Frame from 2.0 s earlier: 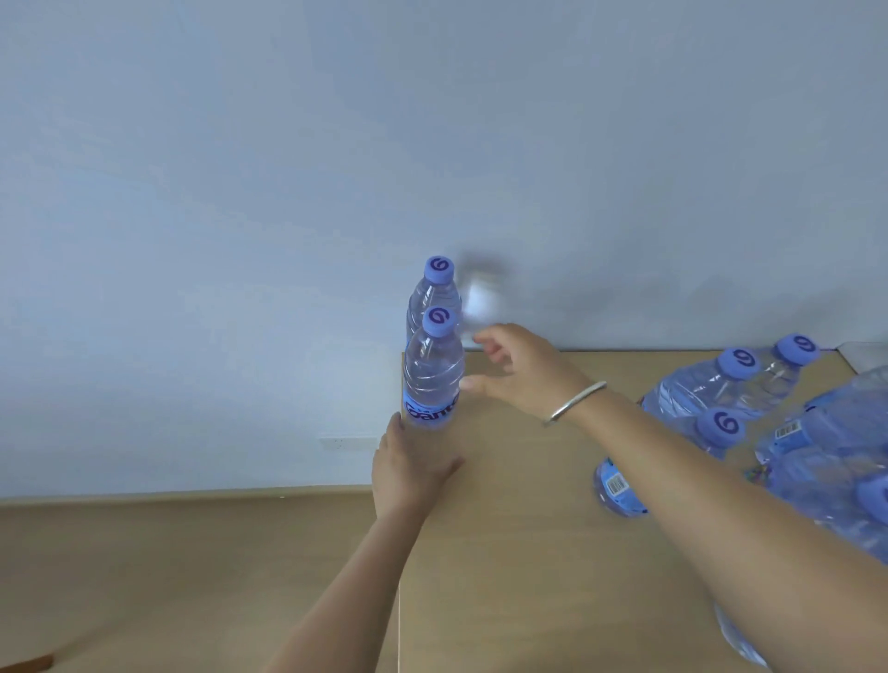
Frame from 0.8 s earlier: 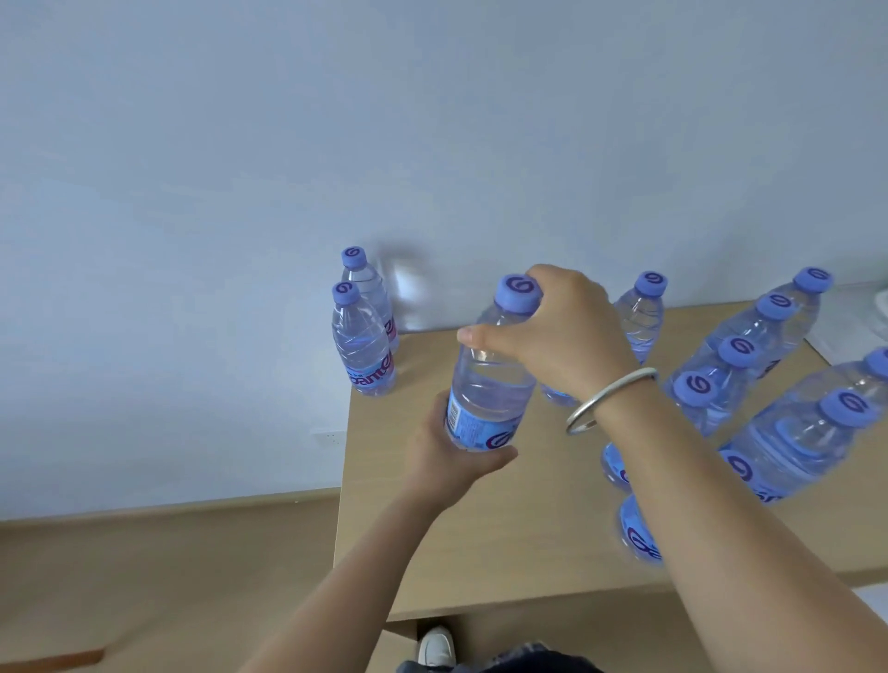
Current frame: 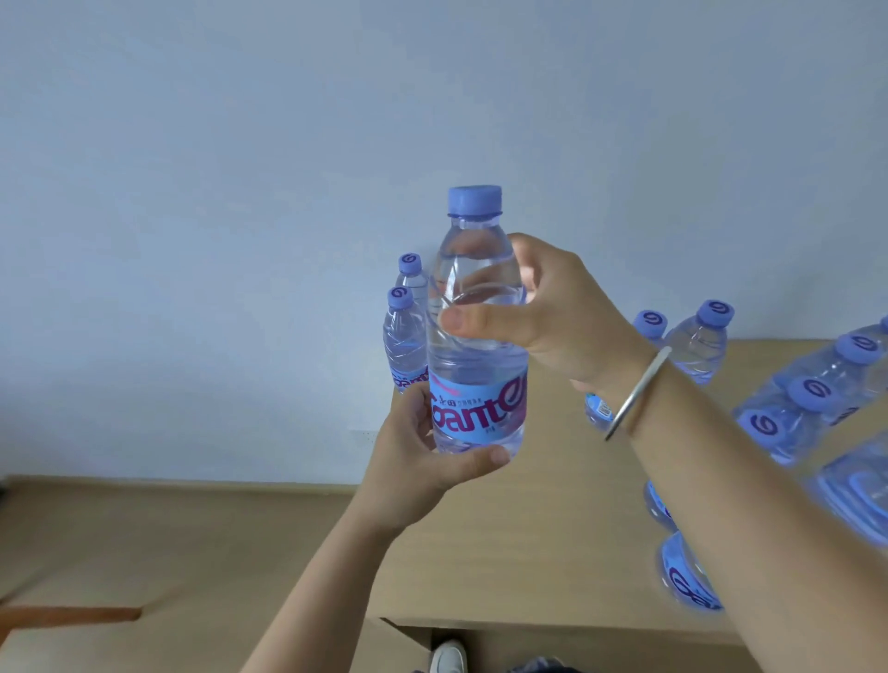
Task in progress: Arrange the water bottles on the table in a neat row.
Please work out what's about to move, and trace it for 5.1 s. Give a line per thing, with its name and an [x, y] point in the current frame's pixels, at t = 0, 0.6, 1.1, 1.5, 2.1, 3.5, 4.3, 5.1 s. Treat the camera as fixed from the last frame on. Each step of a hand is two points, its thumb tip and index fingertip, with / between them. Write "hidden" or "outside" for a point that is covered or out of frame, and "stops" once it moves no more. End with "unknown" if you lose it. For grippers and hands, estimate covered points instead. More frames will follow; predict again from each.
clear water bottle with blue cap: [476, 330] [413, 419] [397, 398] [402, 385] stops
clear water bottle with blue cap: [692, 569] [692, 569] [692, 569] [692, 569] [692, 569] [727, 535] [606, 365] [498, 332]
left hand: [505, 461]/[470, 398] [437, 493]/[416, 448] [419, 461]/[404, 422] [420, 441]/[405, 404] [422, 438]/[402, 403] [707, 626]/[677, 506] [629, 542]/[622, 487] [509, 400]/[490, 373]
right hand: [437, 322]/[455, 257] [395, 432]/[400, 390] [378, 408]/[381, 367] [382, 393]/[389, 354] [387, 397]/[403, 342] [728, 530]/[742, 488] [612, 363]/[588, 278] [479, 328]/[490, 281]

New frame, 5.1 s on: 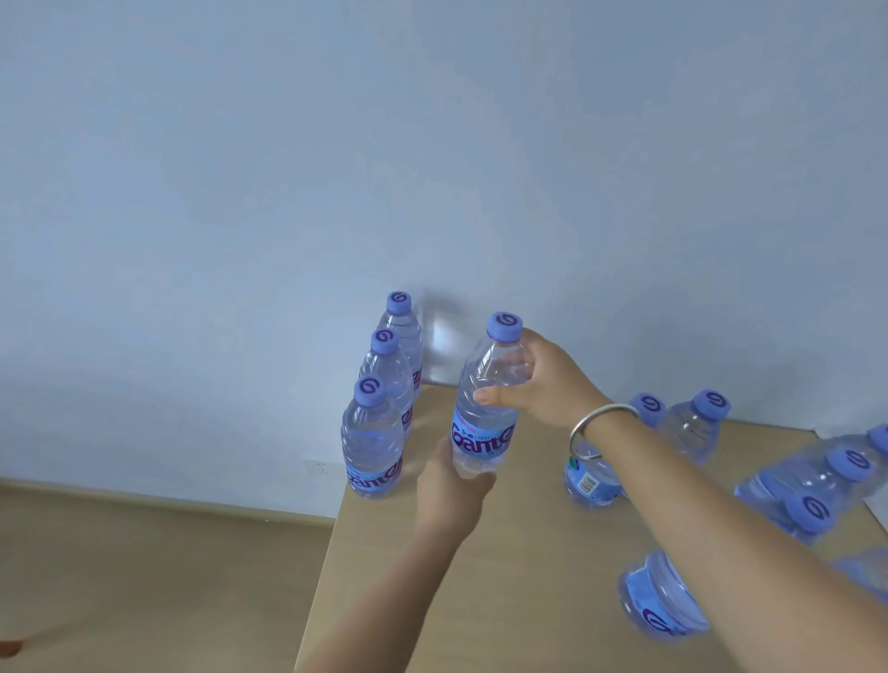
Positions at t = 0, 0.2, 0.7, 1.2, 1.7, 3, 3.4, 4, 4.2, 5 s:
clear water bottle with blue cap: [490, 395] [474, 372] [447, 354] [450, 352] [454, 343] stops
clear water bottle with blue cap: [608, 455] [608, 455] [608, 455] [608, 455] [610, 450] [602, 502] [578, 464] [488, 418] [465, 415] [442, 390]
left hand: [491, 469]/[473, 435] [478, 449]/[462, 416] [469, 421]/[450, 391] [478, 425]/[440, 389] [531, 502]/[491, 450] outside/[660, 584] [587, 620]/[601, 571] [483, 507]/[462, 457] [480, 503]/[469, 458] [458, 469]/[458, 458]
right hand: [471, 391]/[488, 340] [458, 376]/[471, 335] [438, 366]/[454, 330] [438, 361]/[470, 320] [602, 421]/[645, 404] [651, 448]/[602, 358] [587, 432]/[598, 348] [468, 412]/[485, 373] [450, 417]/[459, 377] [433, 393]/[443, 352]

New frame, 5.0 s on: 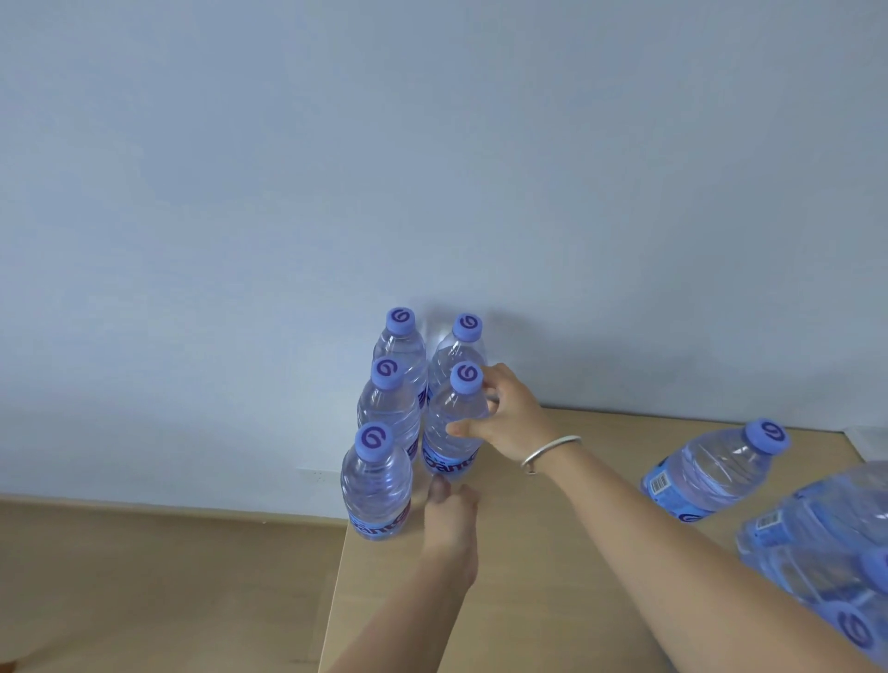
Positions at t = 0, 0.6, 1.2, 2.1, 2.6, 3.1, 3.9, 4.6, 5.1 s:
clear water bottle with blue cap: [712, 472] [712, 472] [722, 481] [674, 505] [756, 629] [694, 523] [595, 538] [459, 513] [450, 490]
left hand: [473, 503]/[471, 488] [488, 521]/[465, 492] [607, 518]/[570, 468] [654, 602]/[619, 502] outside outside/[598, 570] outside/[570, 613] [471, 584]/[438, 525] [442, 547]/[441, 528]
right hand: [443, 426]/[453, 377] [579, 378]/[596, 339] [707, 494]/[728, 449] [687, 529]/[705, 491] outside/[712, 451] [718, 494]/[701, 359] [622, 468]/[596, 377] [451, 475]/[479, 492] [440, 469]/[447, 461]

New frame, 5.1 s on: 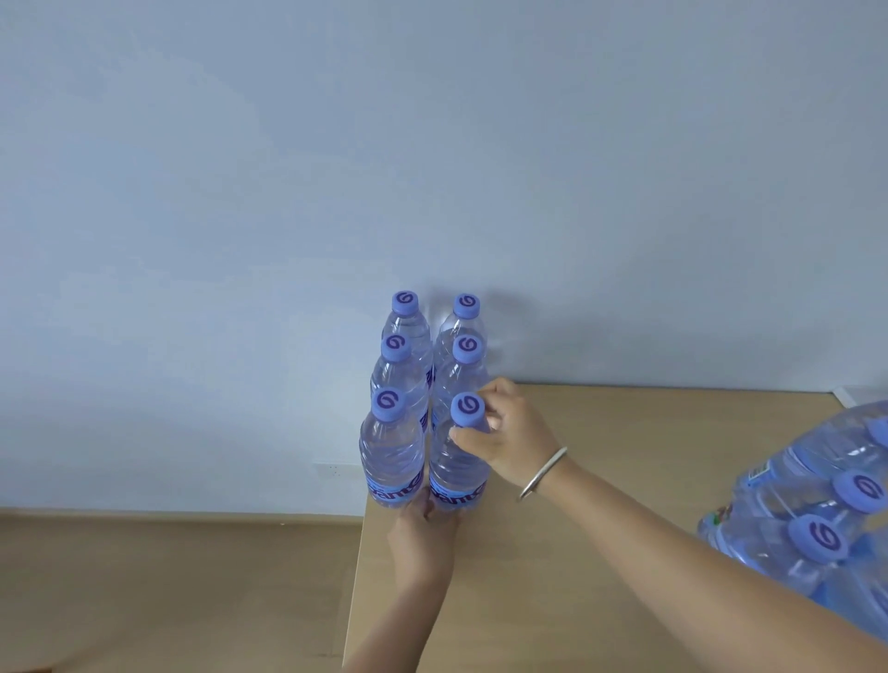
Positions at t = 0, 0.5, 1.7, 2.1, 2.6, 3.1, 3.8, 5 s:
clear water bottle with blue cap: [777, 558] [777, 558] [798, 588] [863, 559] [869, 512] [611, 410] [555, 388] [516, 349]
left hand: [456, 509]/[454, 491] [455, 506]/[453, 499] [681, 622]/[640, 544] outside/[750, 587] outside/[809, 634] [628, 532]/[598, 487] [582, 491]/[540, 440] [563, 433]/[526, 421]
right hand: [449, 430]/[455, 419] [445, 428]/[451, 400] [756, 524]/[806, 543] outside outside/[783, 319] [617, 382]/[591, 340] [542, 375]/[546, 343] [515, 355]/[514, 311]

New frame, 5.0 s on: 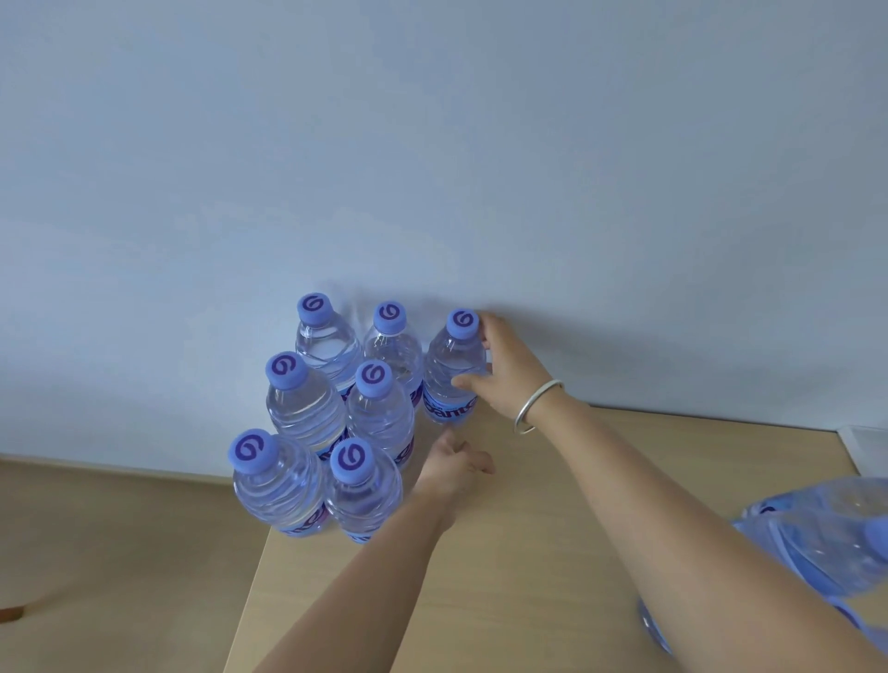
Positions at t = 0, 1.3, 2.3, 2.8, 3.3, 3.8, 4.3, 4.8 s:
clear water bottle with blue cap: [663, 624] [725, 626] [648, 540] [620, 569] [547, 496] [483, 462] [461, 450] [451, 432]
left hand: [497, 473]/[469, 443] outside/[597, 579] [548, 596]/[546, 542] outside/[583, 630] [549, 662]/[535, 562] [480, 556]/[474, 495] [479, 525]/[464, 485] [482, 507]/[469, 476]
right hand: [453, 376]/[459, 321] [730, 597]/[776, 613] [720, 535]/[692, 477] [690, 538]/[642, 508] [540, 426]/[547, 394] [459, 459]/[476, 404] [437, 448]/[452, 395] [434, 431]/[448, 379]

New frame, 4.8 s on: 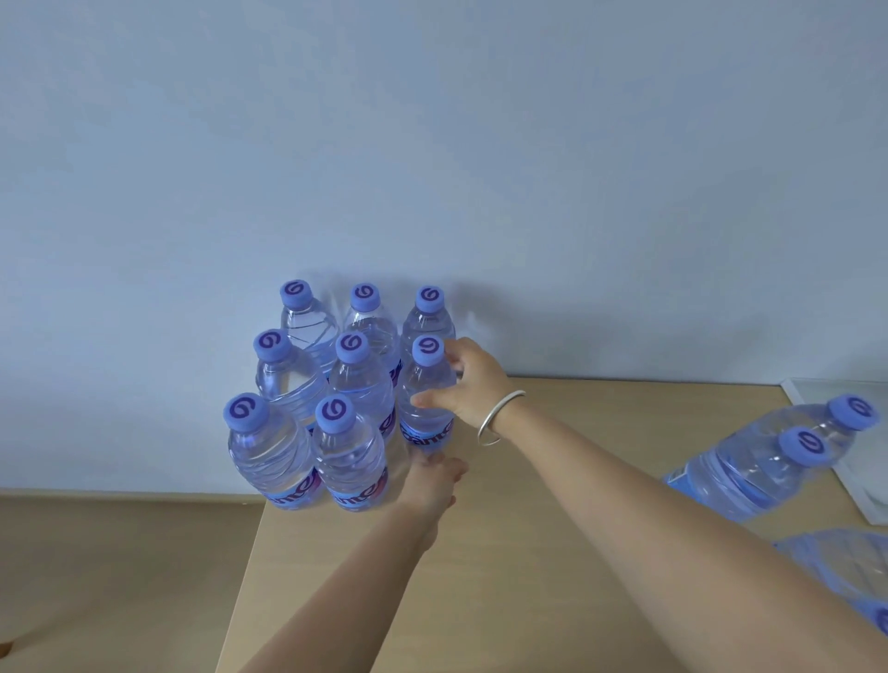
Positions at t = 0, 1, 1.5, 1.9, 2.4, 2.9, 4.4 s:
clear water bottle with blue cap: [742, 476] [742, 476] [715, 496] [638, 457] [581, 431] [527, 418] [421, 454]
left hand: [461, 468]/[449, 444] [583, 528]/[535, 461] [595, 566]/[565, 479] [608, 547]/[565, 441] [563, 600]/[547, 512] [537, 585]/[503, 489] [439, 503]/[417, 498]
right hand: [410, 395]/[420, 350] [742, 390]/[772, 365] [715, 453]/[765, 469] [679, 409]/[778, 440] [593, 412]/[603, 342] [529, 358]/[524, 308] [412, 439]/[407, 405]

